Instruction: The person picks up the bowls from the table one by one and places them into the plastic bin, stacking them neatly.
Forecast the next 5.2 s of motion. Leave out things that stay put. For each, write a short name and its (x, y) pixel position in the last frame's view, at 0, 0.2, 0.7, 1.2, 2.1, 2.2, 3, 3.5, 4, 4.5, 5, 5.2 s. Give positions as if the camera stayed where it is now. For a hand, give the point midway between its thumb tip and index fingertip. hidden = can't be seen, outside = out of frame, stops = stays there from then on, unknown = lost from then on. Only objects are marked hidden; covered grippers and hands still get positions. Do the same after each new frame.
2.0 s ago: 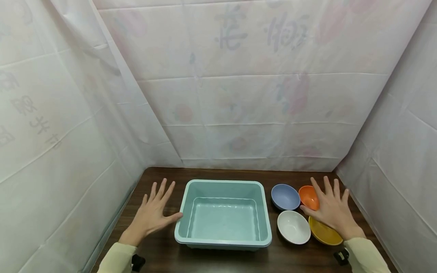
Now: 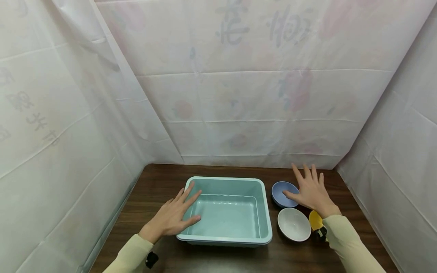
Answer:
blue bowl: (285, 194) (285, 194) (285, 194) (285, 194) (285, 194) (285, 194) (285, 194) (285, 194) (284, 193) (281, 192) (280, 189) (281, 185)
right hand: (283, 179) (279, 178) (272, 181) (269, 185) (268, 190) (269, 191) (269, 192) (268, 192) (268, 192) (265, 190) (264, 185) (264, 183)

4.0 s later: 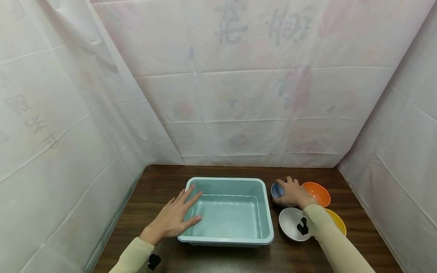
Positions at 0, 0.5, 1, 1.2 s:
right hand: (269, 191) (266, 190) (265, 185) (265, 183)

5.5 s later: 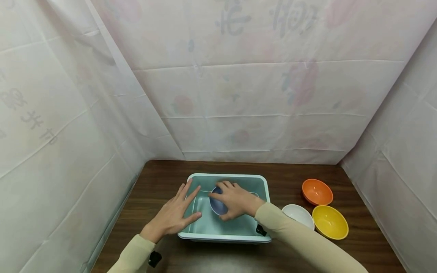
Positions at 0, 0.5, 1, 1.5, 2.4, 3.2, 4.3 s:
right hand: (208, 208) (206, 210) (204, 211) (203, 212) (203, 214) (203, 212) (215, 190)

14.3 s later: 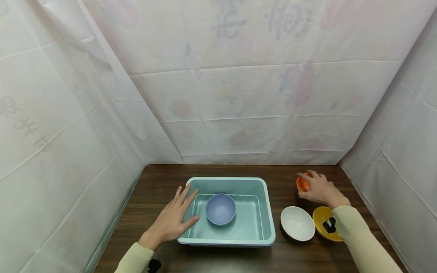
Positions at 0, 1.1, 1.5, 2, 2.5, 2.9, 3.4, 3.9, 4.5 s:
orange bowl: (310, 187) (303, 183) (301, 180) (296, 179) (292, 178) (287, 177) (281, 175) (271, 174) (262, 176)
right hand: (294, 184) (286, 183) (284, 181) (280, 179) (275, 179) (270, 178) (264, 177) (255, 178) (244, 180)

